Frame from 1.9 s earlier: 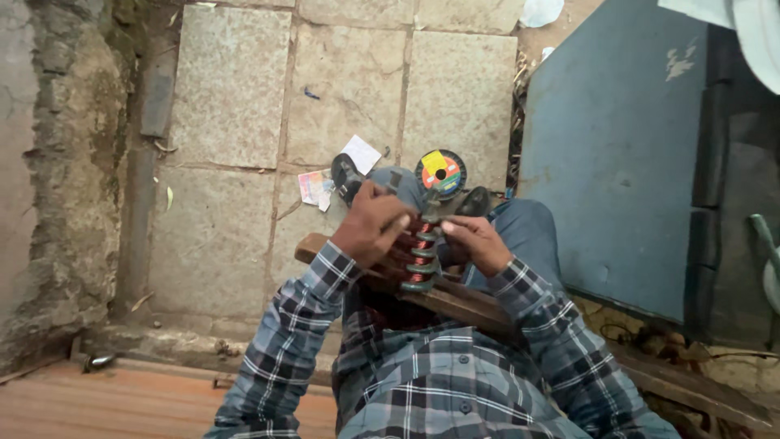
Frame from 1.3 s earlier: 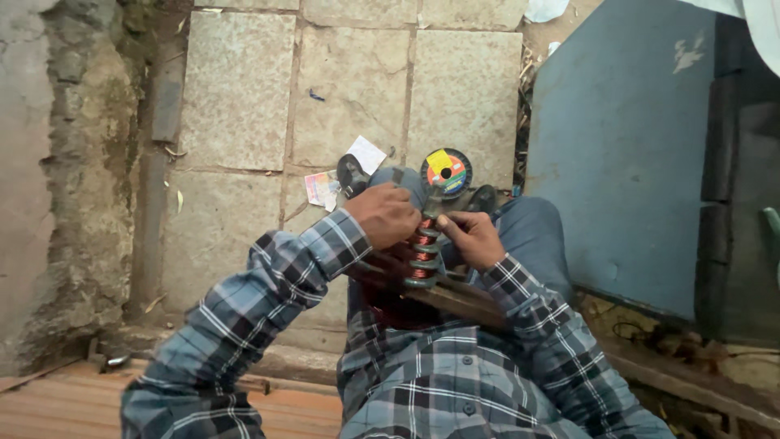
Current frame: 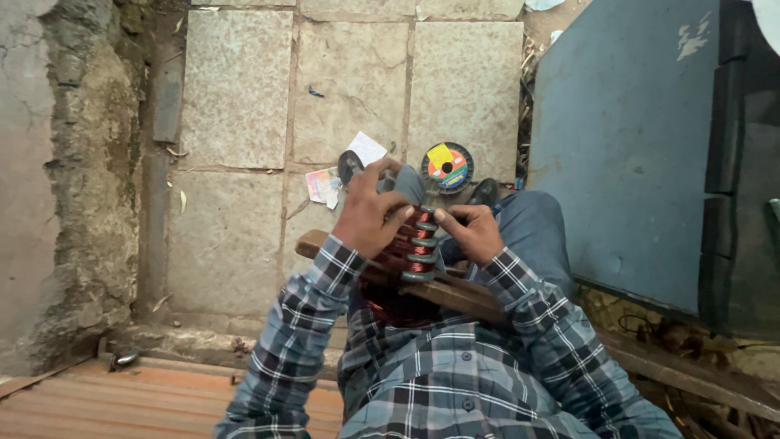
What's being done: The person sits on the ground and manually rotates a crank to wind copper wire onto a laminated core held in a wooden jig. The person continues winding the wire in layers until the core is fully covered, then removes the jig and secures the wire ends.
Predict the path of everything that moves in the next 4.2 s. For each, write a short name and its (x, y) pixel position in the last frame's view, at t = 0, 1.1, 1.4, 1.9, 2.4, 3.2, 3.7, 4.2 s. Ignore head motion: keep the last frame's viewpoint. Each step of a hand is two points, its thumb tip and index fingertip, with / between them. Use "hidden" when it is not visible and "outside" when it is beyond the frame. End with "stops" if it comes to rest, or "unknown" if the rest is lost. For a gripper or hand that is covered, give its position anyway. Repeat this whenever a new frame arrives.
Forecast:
grey ribbed coil former wound with copper wire: (411, 241) (399, 230) (397, 230) (398, 239) (398, 239) (396, 245) (395, 248) (408, 251)
left hand: (412, 212)/(409, 203) (400, 209)/(359, 159) (397, 211)/(337, 156) (392, 219)/(342, 167) (386, 220)/(363, 207) (381, 227)/(381, 211) (393, 219)/(388, 214) (393, 221)/(388, 217)
right hand: (436, 214)/(440, 224) (398, 187)/(373, 186) (376, 191)/(376, 180) (369, 187)/(371, 189) (364, 177)/(372, 189) (376, 203)/(389, 207) (403, 199)/(407, 190) (750, 124)/(758, 118)

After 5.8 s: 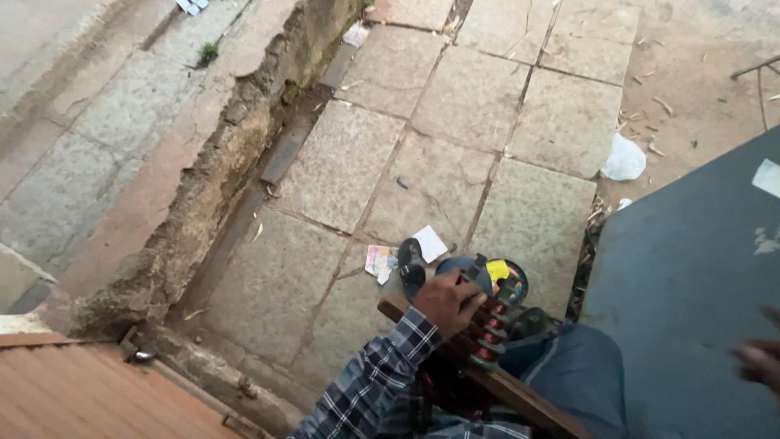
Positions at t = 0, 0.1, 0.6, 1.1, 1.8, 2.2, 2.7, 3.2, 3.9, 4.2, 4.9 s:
grey ribbed coil former wound with copper wire: (480, 327) (482, 324) (473, 329) (476, 331) (470, 331) (473, 331) (476, 330) (477, 332) (473, 341) stops
left hand: (484, 298)/(478, 293) (485, 298)/(479, 293) (471, 310)/(469, 300) (475, 307)/(476, 295) (473, 308)/(473, 300) (469, 312)/(477, 300) (475, 313)/(474, 307) (475, 310)/(476, 299) (470, 318)/(477, 314) (466, 316)/(475, 311) (475, 315)/(474, 306)
right hand: (740, 351)/(754, 321) (673, 340)/(674, 303) (498, 301)/(495, 291) (490, 309)/(488, 295) (481, 316)/(483, 308) (486, 311)/(493, 304) (483, 312)/(490, 306) (482, 318)/(488, 313) (491, 322)/(486, 309) (485, 355)/(482, 329) (483, 328)/(489, 325)

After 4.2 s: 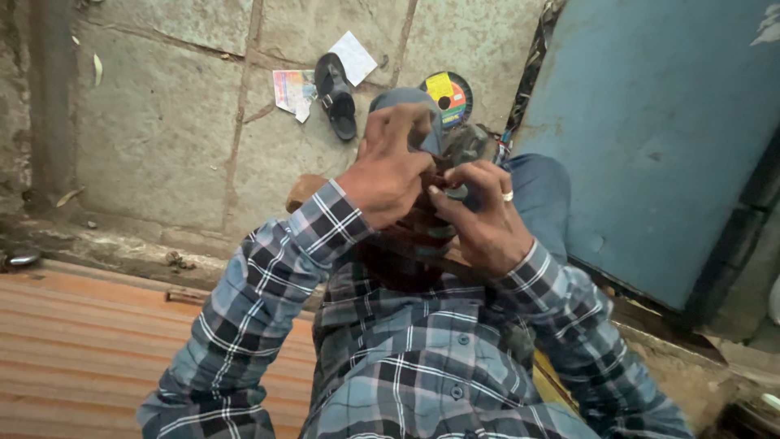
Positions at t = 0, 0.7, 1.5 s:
grey ribbed coil former wound with copper wire: (427, 212) (422, 210) (434, 192)
right hand: (441, 230)/(439, 199) (439, 195)/(447, 190) outside

